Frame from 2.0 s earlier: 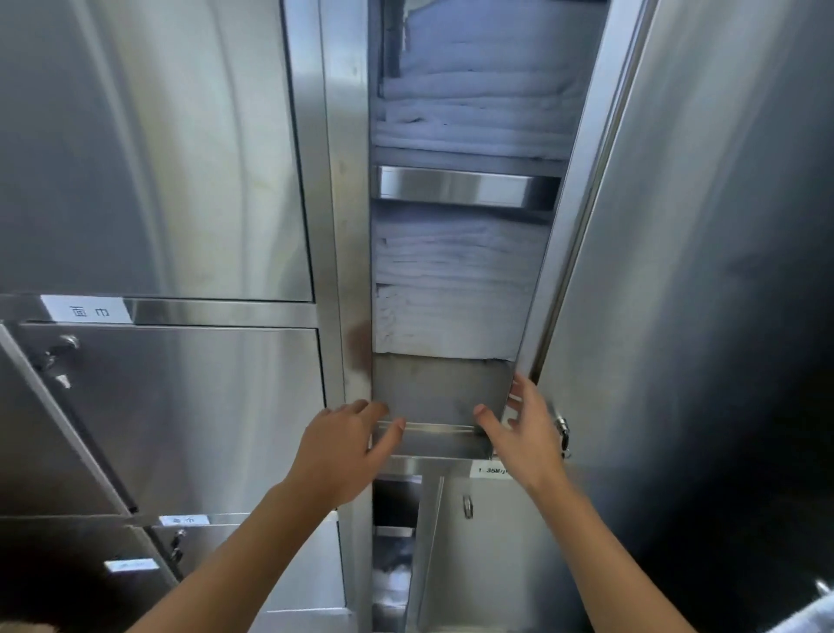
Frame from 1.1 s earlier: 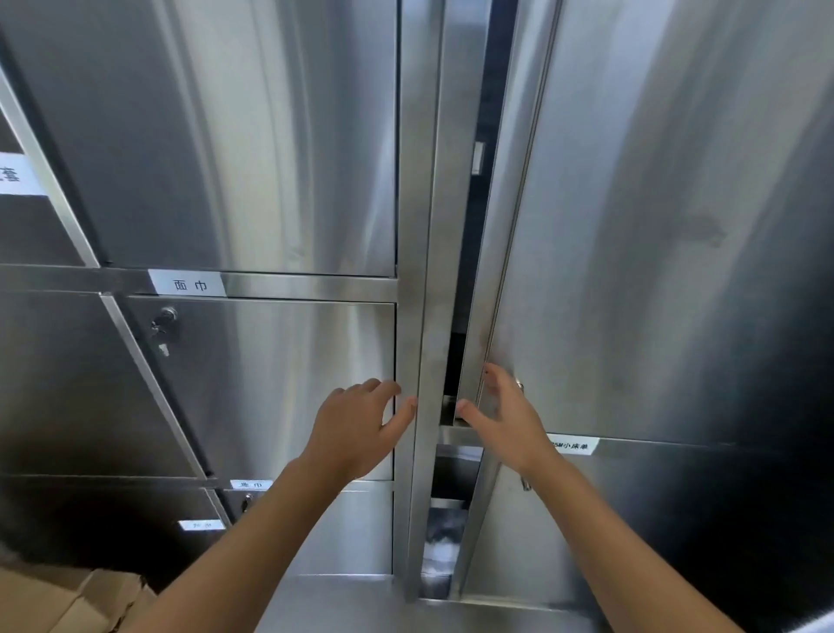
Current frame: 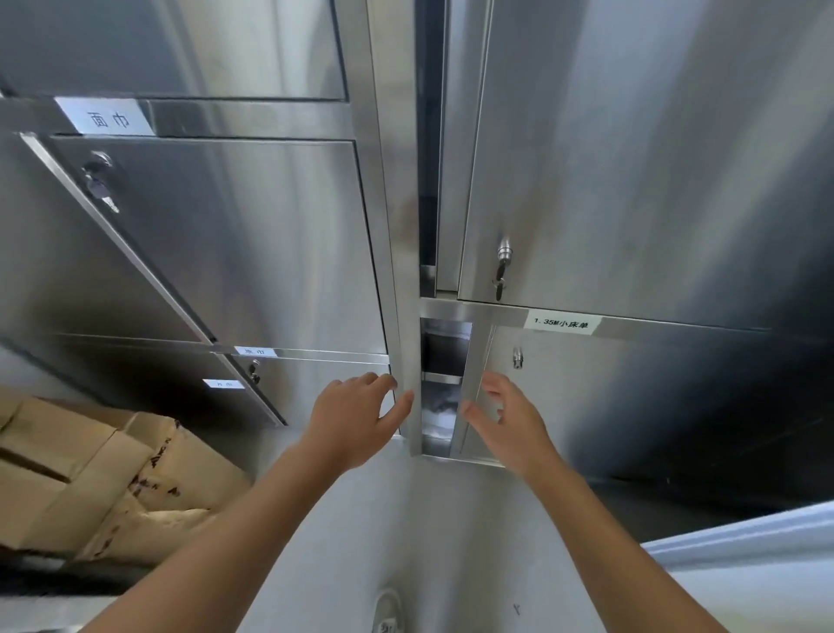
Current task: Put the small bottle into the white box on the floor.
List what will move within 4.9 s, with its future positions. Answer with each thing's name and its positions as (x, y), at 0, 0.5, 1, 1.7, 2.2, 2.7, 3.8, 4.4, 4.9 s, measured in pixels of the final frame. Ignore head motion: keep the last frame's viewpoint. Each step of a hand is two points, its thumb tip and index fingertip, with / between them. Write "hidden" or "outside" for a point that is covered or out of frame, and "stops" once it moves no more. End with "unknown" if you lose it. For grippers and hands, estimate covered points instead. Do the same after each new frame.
short stainless steel cabinet door: (599, 398) (599, 398) (599, 398) (591, 385) (612, 396) (675, 410) stops
left hand: (409, 392)/(395, 388) (409, 375)/(403, 374) (417, 386)/(413, 383) (416, 379)/(411, 377) (433, 373)/(425, 374) (463, 381)/(454, 384) (460, 400)/(454, 397) (467, 396)/(460, 396) (466, 388)/(461, 388)
right hand: (464, 402)/(481, 373) (451, 397)/(470, 378) (451, 377)/(471, 358) (456, 370)/(473, 351) (466, 372)/(482, 354) (525, 380)/(543, 364) (493, 395)/(511, 379) (488, 407)/(505, 391) (484, 374)/(495, 364)

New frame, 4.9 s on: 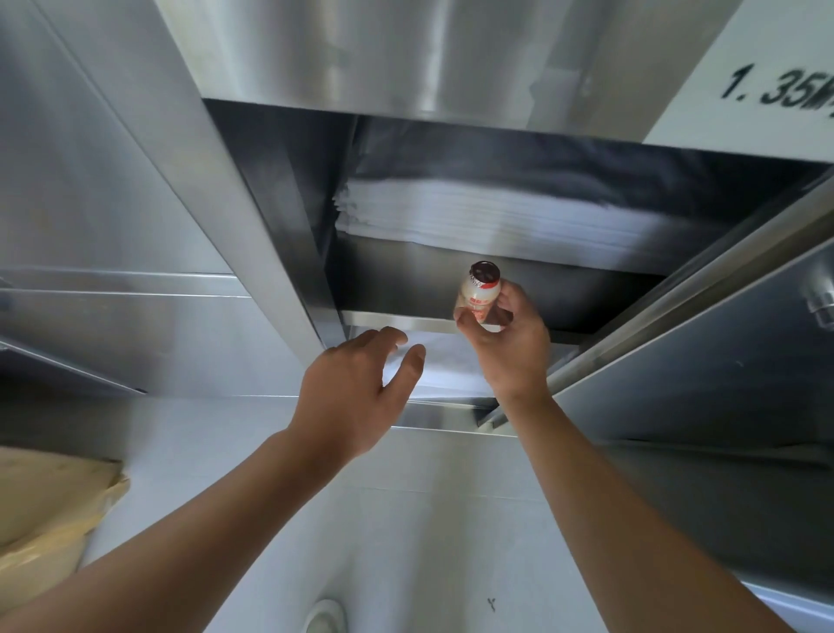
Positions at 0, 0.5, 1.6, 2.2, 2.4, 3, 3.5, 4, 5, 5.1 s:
small drink bottle with red foil cap: (480, 292) (487, 352) hidden hidden hidden hidden hidden hidden hidden hidden
left hand: (420, 349)/(410, 343) (395, 383)/(385, 375) unknown
right hand: (456, 311)/(479, 291) (464, 370)/(483, 349) unknown

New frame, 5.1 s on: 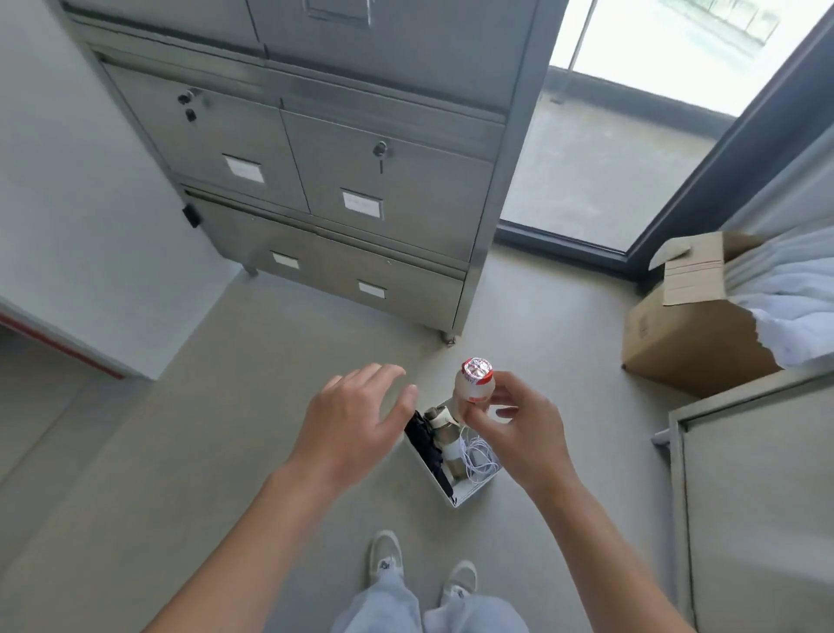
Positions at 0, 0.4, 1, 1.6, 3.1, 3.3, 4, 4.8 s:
small drink bottle with red foil cap: (473, 386) (480, 407) (460, 472) (482, 419) (450, 466) (451, 475) (455, 483) (455, 483)
left hand: (411, 386)/(403, 381) (437, 408)/(429, 408) (438, 463)/(433, 462) (460, 428)/(455, 424) (441, 445)/(433, 438) (439, 445)/(433, 439) (448, 435)/(442, 430) (447, 424)/(441, 420)
right hand: (460, 403)/(467, 390) (470, 414)/(477, 408) (452, 477)/(457, 472) (476, 424)/(482, 419) (447, 474)/(454, 473) (449, 483)/(458, 481) (460, 436)/(471, 425) (464, 433)/(474, 418)

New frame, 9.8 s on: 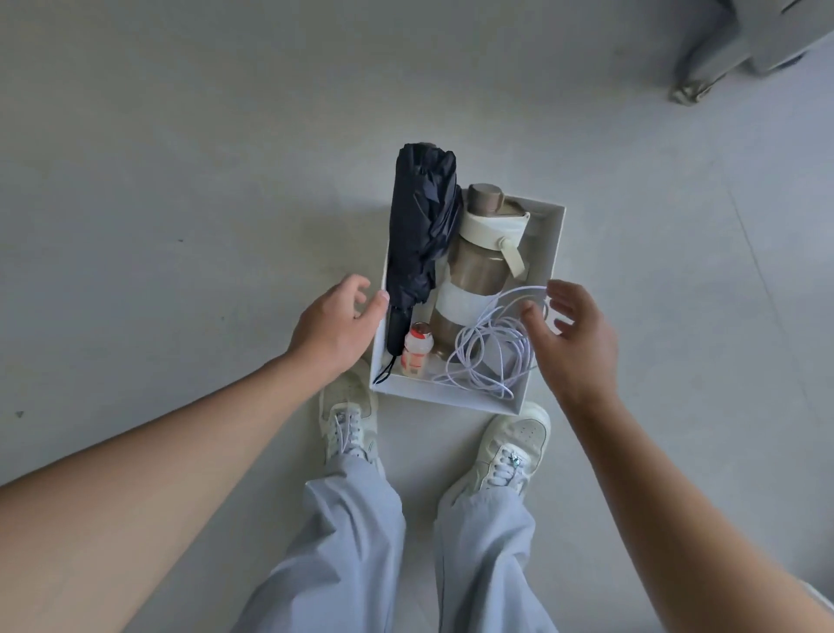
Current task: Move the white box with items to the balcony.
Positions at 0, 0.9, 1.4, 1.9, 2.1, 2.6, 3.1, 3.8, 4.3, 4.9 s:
small drink bottle with red foil cap: (416, 350) (416, 350) (416, 350) (416, 350) (417, 349) (398, 363) (199, 559) hidden hidden hidden
white box with umbrella, water bottle and cable: (467, 303) (467, 297) (467, 300) (467, 302) (467, 303) (460, 309) (523, 368) hidden hidden hidden
left hand: (383, 291)/(370, 287) (385, 307)/(382, 291) (390, 279)/(386, 268) (387, 308)/(390, 296) (384, 308)/(387, 296) (354, 313)/(357, 303) unknown
right hand: (526, 305)/(544, 287) (525, 318)/(522, 316) (533, 284)/(549, 279) (534, 299)/(525, 293) (535, 301)/(524, 304) (551, 314)/(539, 304) unknown

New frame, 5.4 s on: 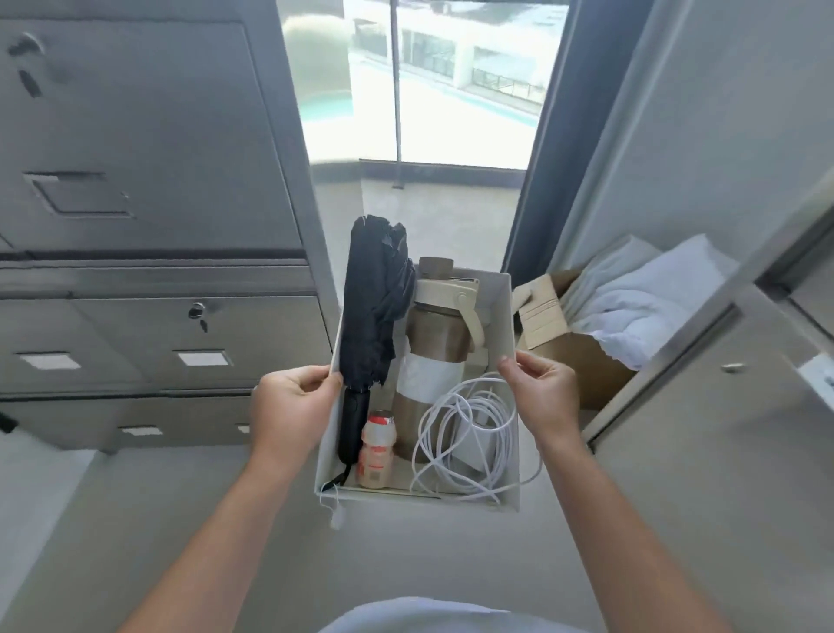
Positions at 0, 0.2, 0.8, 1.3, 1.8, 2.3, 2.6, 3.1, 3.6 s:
small drink bottle with red foil cap: (377, 450) (427, 451) (437, 425) (444, 312) (463, 269) (426, 290) (418, 329) (410, 370) (408, 375)
white box with umbrella, water bottle and cable: (422, 389) (473, 392) (467, 376) (472, 292) (475, 259) (438, 282) (428, 318) (421, 359) (419, 364)
left hand: (342, 372)/(346, 375) (393, 369)/(393, 367) (398, 358)/(398, 358) (419, 274)/(416, 274) (433, 252)/(434, 252) (405, 278)/(403, 280) (398, 319)/(396, 320) (396, 360)/(397, 361) (394, 366)/(392, 367)
right hand: (500, 358)/(502, 350) (555, 370)/(561, 363) (536, 354)/(539, 350) (527, 279)/(533, 279) (512, 246)/(514, 249) (465, 272)/(467, 274) (451, 314)/(448, 310) (440, 354)/(440, 354) (435, 357)/(438, 358)

